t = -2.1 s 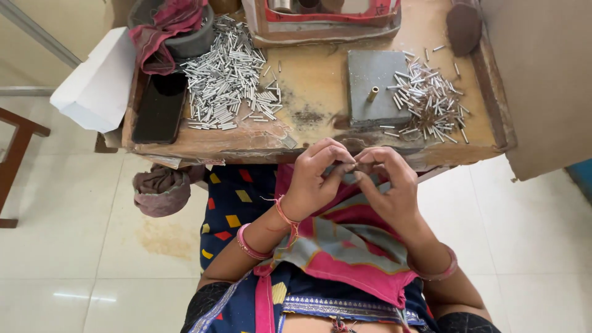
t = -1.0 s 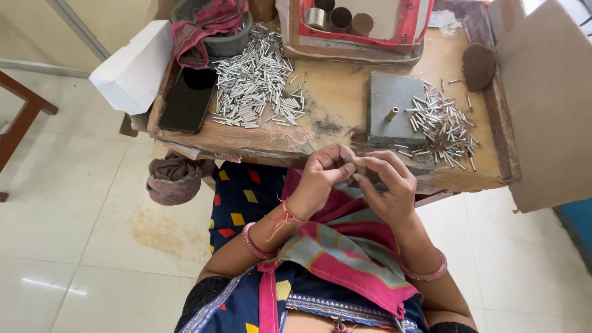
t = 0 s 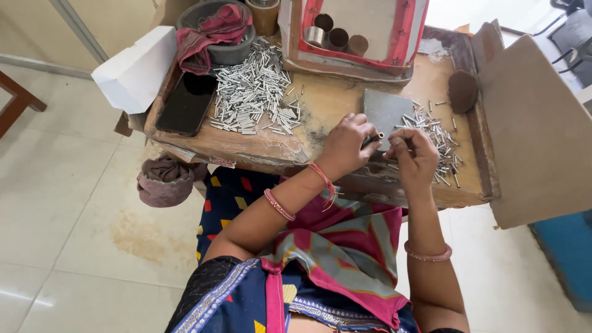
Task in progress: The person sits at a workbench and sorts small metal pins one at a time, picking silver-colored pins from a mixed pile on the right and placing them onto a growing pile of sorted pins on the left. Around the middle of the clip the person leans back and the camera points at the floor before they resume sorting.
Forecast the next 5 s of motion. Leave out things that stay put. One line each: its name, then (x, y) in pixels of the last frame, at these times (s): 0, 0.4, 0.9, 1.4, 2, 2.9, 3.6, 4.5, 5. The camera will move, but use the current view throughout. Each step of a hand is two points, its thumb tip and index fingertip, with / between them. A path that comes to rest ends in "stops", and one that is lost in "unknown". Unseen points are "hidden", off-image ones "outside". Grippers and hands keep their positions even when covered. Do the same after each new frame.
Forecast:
small silver metal pin: (388, 141) (380, 137) (379, 136) (377, 135) (383, 156) (363, 183) (335, 169) hidden hidden
left hand: (378, 145)/(373, 136) (377, 146)/(373, 137) (372, 145)/(368, 137) (374, 145)/(369, 138) (380, 160)/(374, 159) (354, 193)/(360, 187) (333, 174)/(329, 175) (307, 125)/(308, 115) (369, 187)/(376, 179)
right hand: (397, 138)/(393, 137) (388, 137)/(384, 132) (381, 147)/(384, 126) (383, 136)/(384, 124) (394, 157)/(393, 157) (367, 195)/(368, 191) (342, 183)/(343, 165) (361, 188)/(363, 183) (382, 185)/(377, 184)

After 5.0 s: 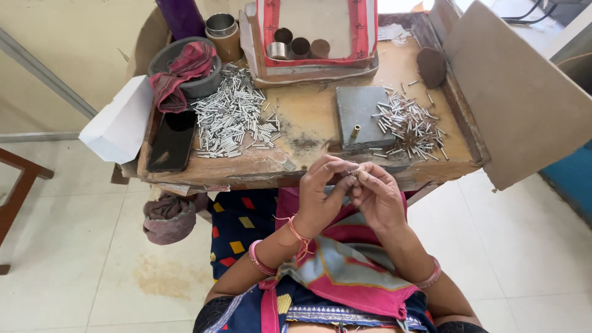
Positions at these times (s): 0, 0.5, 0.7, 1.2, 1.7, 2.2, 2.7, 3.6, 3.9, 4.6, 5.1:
small silver metal pin: (352, 172) (357, 191) (363, 191) (362, 186) (358, 186) (360, 187) (361, 188) (334, 169) (341, 176) (346, 185) (352, 193)
left hand: (350, 177)/(353, 168) (353, 190)/(355, 182) (355, 192)/(359, 187) (358, 190)/(348, 186) (355, 191)/(347, 187) (357, 192)/(351, 187) (358, 190)/(352, 189) (327, 170)/(323, 173) (333, 172)/(331, 178) (342, 185)/(336, 185) (346, 194)/(341, 195)
right hand: (366, 172)/(362, 172) (366, 193)/(357, 182) (371, 196)/(366, 187) (376, 187)/(375, 183) (367, 191)/(365, 185) (370, 189)/(366, 180) (368, 190)/(368, 181) (342, 171)/(344, 157) (349, 176)/(352, 170) (349, 186)/(353, 182) (353, 193)/(358, 188)

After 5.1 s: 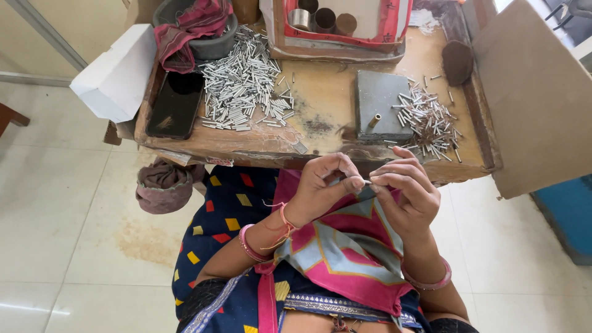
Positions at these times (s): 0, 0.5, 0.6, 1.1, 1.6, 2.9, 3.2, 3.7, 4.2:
small silver metal pin: (367, 182) (370, 187) (371, 189) (368, 148) (366, 116) (370, 153) (367, 147) (382, 154) (377, 140)
left hand: (359, 182)/(354, 183) (368, 188)/(357, 187) (368, 191)/(356, 188) (358, 153)/(359, 124) (356, 118)/(348, 114) (366, 154)/(369, 150) (357, 144)/(356, 143) (336, 121)/(337, 102) (375, 123)/(370, 115)
right hand: (370, 183)/(376, 178) (375, 189)/(379, 184) (375, 193)/(378, 187) (401, 144)/(403, 138) (367, 123)/(366, 108) (378, 154)/(371, 154) (355, 178)/(357, 151) (391, 143)/(390, 142) (385, 140)/(383, 138)

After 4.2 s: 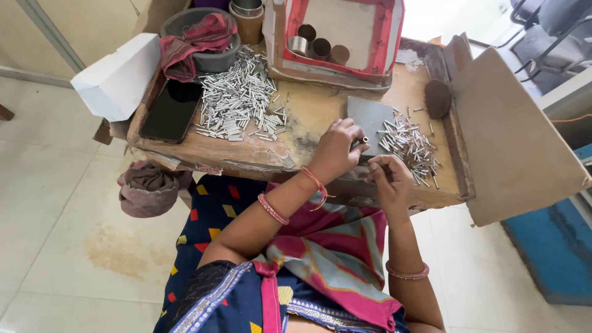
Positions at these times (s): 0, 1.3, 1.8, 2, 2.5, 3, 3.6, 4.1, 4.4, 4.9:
small silver metal pin: (366, 164) hidden hidden (368, 137) (374, 153) (341, 158) (349, 186) hidden hidden hidden
left hand: (366, 148)/(362, 140) (362, 148)/(360, 140) (363, 147)/(361, 140) (364, 148)/(362, 142) (372, 158)/(369, 153) (336, 161)/(334, 161) (343, 187)/(343, 189) (282, 130)/(280, 125) (309, 140)/(308, 137) (363, 189)/(367, 181)
right hand: (374, 164)/(372, 162) (370, 151)/(373, 131) (373, 146)/(373, 132) (371, 138)/(375, 134) (388, 153)/(387, 151) (369, 185)/(367, 184) (354, 192)/(355, 184) (356, 192)/(358, 188) (358, 194)/(360, 190) (376, 188)/(371, 190)

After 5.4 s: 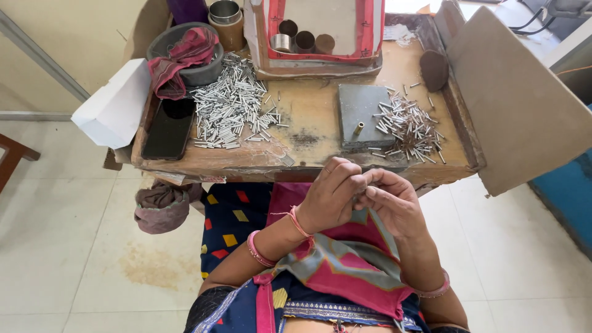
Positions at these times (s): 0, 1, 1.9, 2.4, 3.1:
small silver metal pin: (364, 185) (371, 188) (370, 192) (366, 188) (372, 195)
right hand: (374, 188)/(366, 182) (383, 191)/(383, 187) (384, 195)/(381, 190) (372, 194)/(374, 187) (375, 196)/(379, 186)

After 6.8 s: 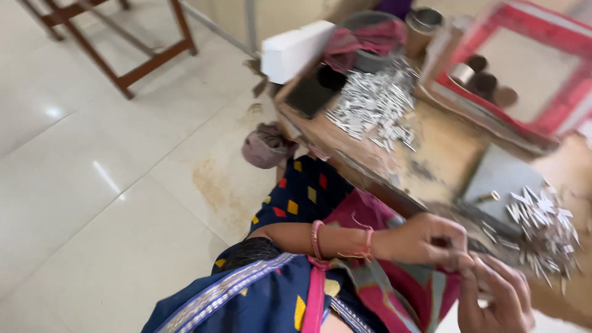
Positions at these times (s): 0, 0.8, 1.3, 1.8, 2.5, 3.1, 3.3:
left hand: (462, 262)/(452, 263) (436, 179)/(425, 175) (439, 182)/(430, 176) (440, 186)/(441, 181) (437, 195)/(433, 190) stops

